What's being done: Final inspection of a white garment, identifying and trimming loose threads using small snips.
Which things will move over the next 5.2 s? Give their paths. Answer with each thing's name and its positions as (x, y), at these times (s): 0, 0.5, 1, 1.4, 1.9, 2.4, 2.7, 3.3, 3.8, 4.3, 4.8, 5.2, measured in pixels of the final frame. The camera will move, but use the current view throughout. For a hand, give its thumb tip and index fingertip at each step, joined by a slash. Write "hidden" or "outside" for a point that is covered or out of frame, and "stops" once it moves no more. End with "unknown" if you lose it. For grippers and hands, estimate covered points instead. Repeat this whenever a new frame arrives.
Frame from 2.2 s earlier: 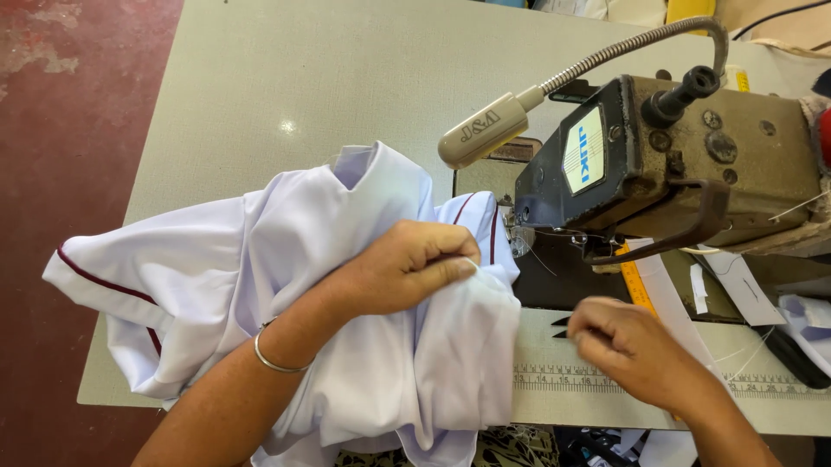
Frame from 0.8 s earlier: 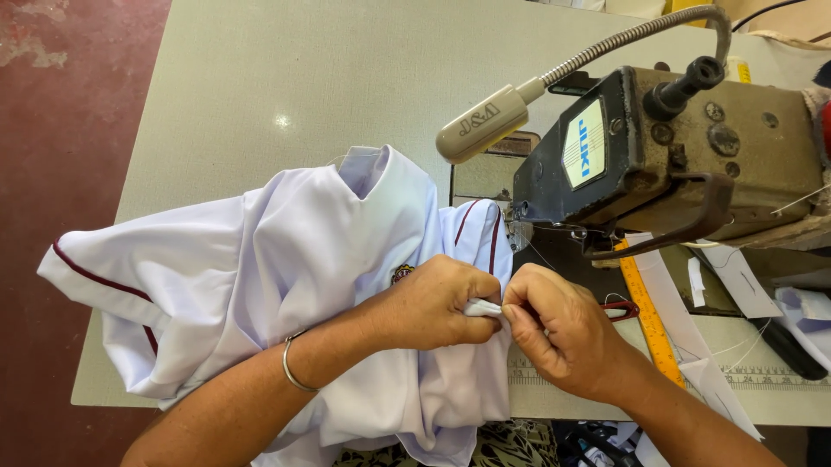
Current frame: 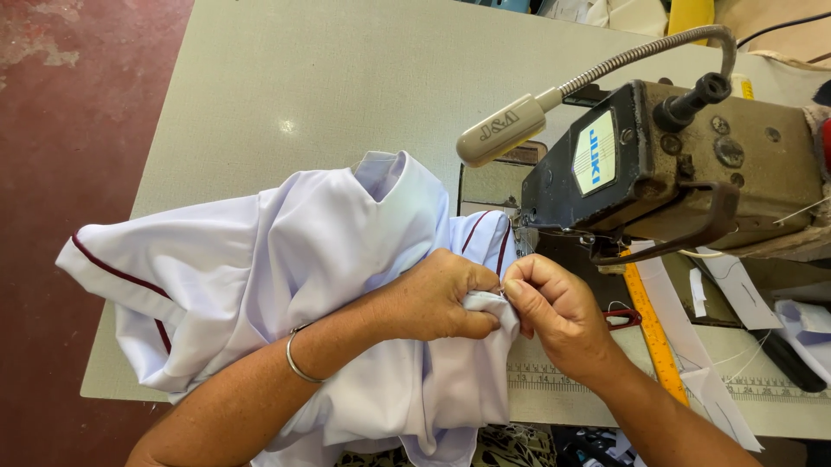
white shirt with maroon piping: (325, 296) (326, 295) (329, 299) (326, 294) (342, 289) (346, 296) (350, 309) (351, 313) (363, 363) (302, 412) (351, 378) outside
red-handled thread snips: (615, 319) (615, 319) (615, 319) (615, 319) (615, 319) (588, 322) (609, 322) (560, 338) (634, 308) (616, 322) stops
left hand: (488, 320)/(496, 312) (490, 322)/(478, 320) (496, 315)/(482, 309) (492, 320)/(480, 315) (530, 322)/(530, 294) (522, 291)/(519, 302) (515, 285)/(528, 318) (524, 297)/(536, 332) (285, 220)/(269, 149) (294, 355)/(302, 355) (432, 381)/(444, 359) (299, 397)/(254, 318)
right hand: (514, 280)/(504, 298) (508, 303)/(506, 309) (671, 386)/(683, 415) (504, 329)/(508, 290) (548, 297)/(540, 299) (591, 329)/(584, 302) (612, 331)/(592, 321) (557, 351)/(542, 332) (631, 326)/(643, 294) (516, 332)/(502, 319) (239, 391)/(190, 370) (268, 359)/(287, 344)

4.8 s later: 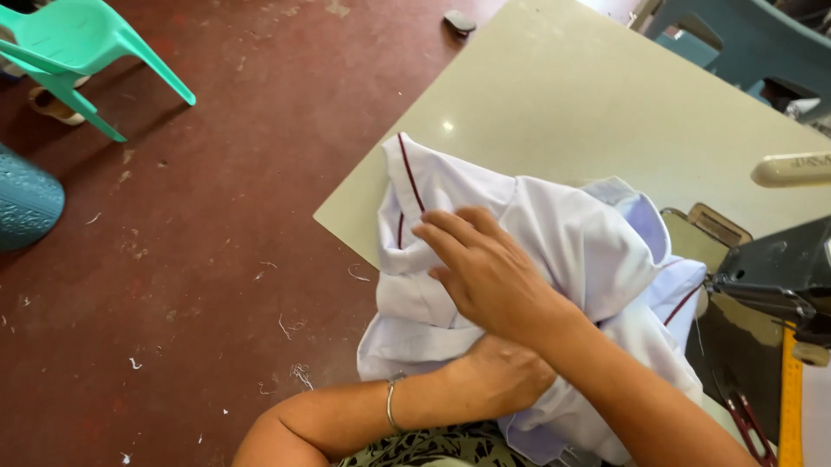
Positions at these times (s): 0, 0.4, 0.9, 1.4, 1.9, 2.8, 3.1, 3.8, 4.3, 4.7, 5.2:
white shirt with maroon piping: (545, 292) (516, 326) (621, 315) (693, 283) (734, 266) (790, 254) (807, 250) (762, 268) (780, 285) (769, 287) (745, 268)
left hand: (546, 363)/(564, 353) (495, 286)/(486, 218) (591, 214)/(548, 243) (646, 312)/(649, 308) (660, 331)/(664, 337) (694, 346)/(685, 338) (680, 316)/(665, 318) (630, 314)/(643, 305) (617, 308)/(626, 291) (635, 350)/(654, 330) (650, 298)/(648, 279)
right hand: (434, 266)/(418, 231) (479, 251)/(490, 251) (575, 301)/(563, 287) (670, 332)/(645, 302) (666, 331)/(656, 285) (711, 338)/(707, 349) (710, 326)/(704, 335) (685, 314)/(668, 321) (696, 343)/(676, 333) (701, 312)/(681, 315) (682, 307)/(666, 287)

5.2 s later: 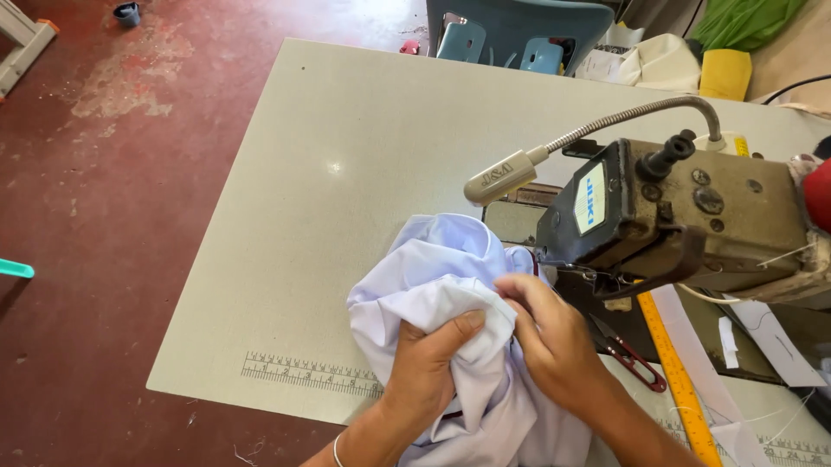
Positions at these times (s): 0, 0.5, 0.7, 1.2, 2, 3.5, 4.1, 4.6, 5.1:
white shirt with maroon piping: (461, 318) (451, 320) (452, 321) (452, 324) (459, 327) (459, 331) (460, 328) (458, 329) (462, 337)
left hand: (480, 313)/(474, 295) (501, 330)/(494, 319) (500, 334)/(491, 319) (504, 339)/(499, 328) (515, 344)/(500, 337) (509, 348)/(495, 347) (512, 341)/(495, 351) (506, 340)/(497, 339) (461, 300)/(448, 291)
right hand: (512, 305)/(497, 288) (526, 328)/(527, 317) (526, 332)/(527, 322) (536, 338)/(537, 345) (535, 341)/(527, 331) (556, 350)/(541, 350) (555, 359)/(537, 365) (545, 364)/(532, 373) (540, 405)/(534, 422)

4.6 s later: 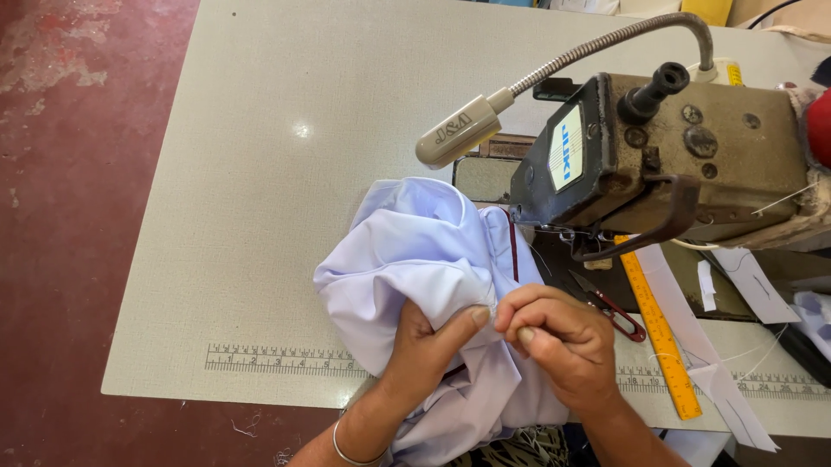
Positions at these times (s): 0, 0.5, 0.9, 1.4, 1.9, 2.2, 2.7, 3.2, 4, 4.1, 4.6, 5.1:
white shirt with maroon piping: (431, 301) (438, 306) (454, 303) (444, 310) (445, 312) (439, 306) (442, 297) (452, 303) (440, 310) (439, 310) (436, 311) (431, 314)
left hand: (483, 308)/(473, 307) (434, 267)/(421, 259) (499, 314)/(479, 288) (507, 324)/(493, 320) (504, 329)/(493, 328) (472, 314)/(463, 302) (463, 292)/(454, 293) (471, 308)/(467, 293) (444, 314)/(439, 299) (445, 311)/(444, 298) (463, 327)/(460, 299) (477, 322)/(477, 315)
right hand: (524, 331)/(511, 342) (521, 371)/(516, 388) (582, 332)/(579, 300) (525, 324)/(527, 315) (546, 337)/(540, 352) (518, 348)/(502, 358) (511, 344)/(501, 355) (586, 359)/(580, 339) (495, 296)/(492, 314) (496, 291)/(490, 311) (477, 287)/(478, 312) (481, 308)/(486, 313)

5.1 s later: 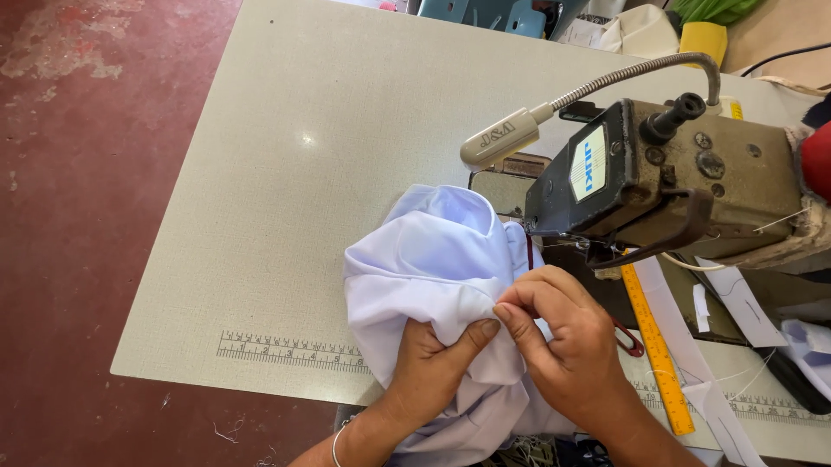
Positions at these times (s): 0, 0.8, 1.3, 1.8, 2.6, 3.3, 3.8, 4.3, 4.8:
left hand: (494, 320)/(494, 314) (489, 307)/(493, 308) (507, 336)/(504, 311) (516, 322)/(508, 314) (519, 322)/(508, 322) (525, 326)/(514, 328) (517, 324)/(509, 323) (515, 322)/(515, 318) (492, 306)/(493, 307)
right hand: (502, 304)/(505, 310) (520, 330)/(519, 313) (527, 323)/(536, 321) (535, 332)/(539, 318) (584, 324)/(582, 327) (538, 333)/(547, 328) (550, 342)/(549, 347) (537, 347)/(528, 345) (564, 407)/(552, 404)

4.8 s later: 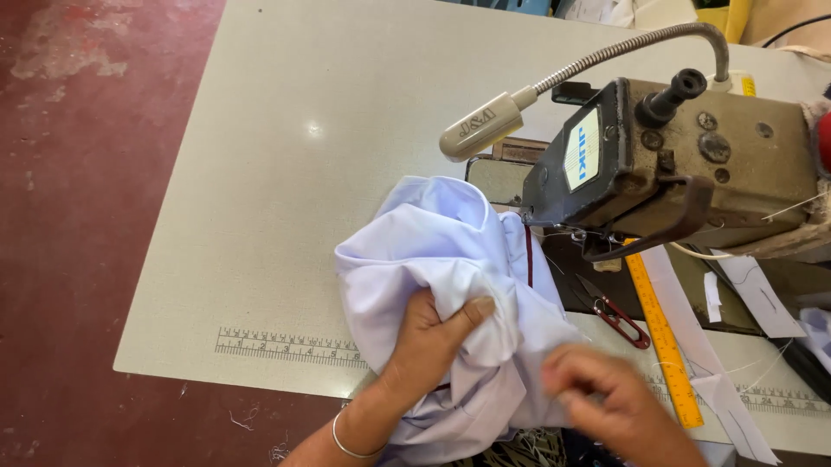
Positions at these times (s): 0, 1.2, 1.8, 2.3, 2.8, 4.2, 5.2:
white shirt with maroon piping: (454, 298) (458, 304) (433, 350) (408, 354) (439, 324) (462, 328) (466, 328)
left hand: (490, 299)/(491, 300) (482, 310)/(483, 301) outside/(441, 279) (369, 287)/(380, 298) (358, 200)/(405, 217) (484, 341)/(482, 296) (497, 335)/(500, 292)
right hand: (565, 402)/(553, 399) (670, 420)/(679, 430) (488, 286)/(478, 301) (461, 236)/(449, 241) (508, 312)/(491, 304) (525, 349)/(496, 329) (539, 324)/(538, 313)

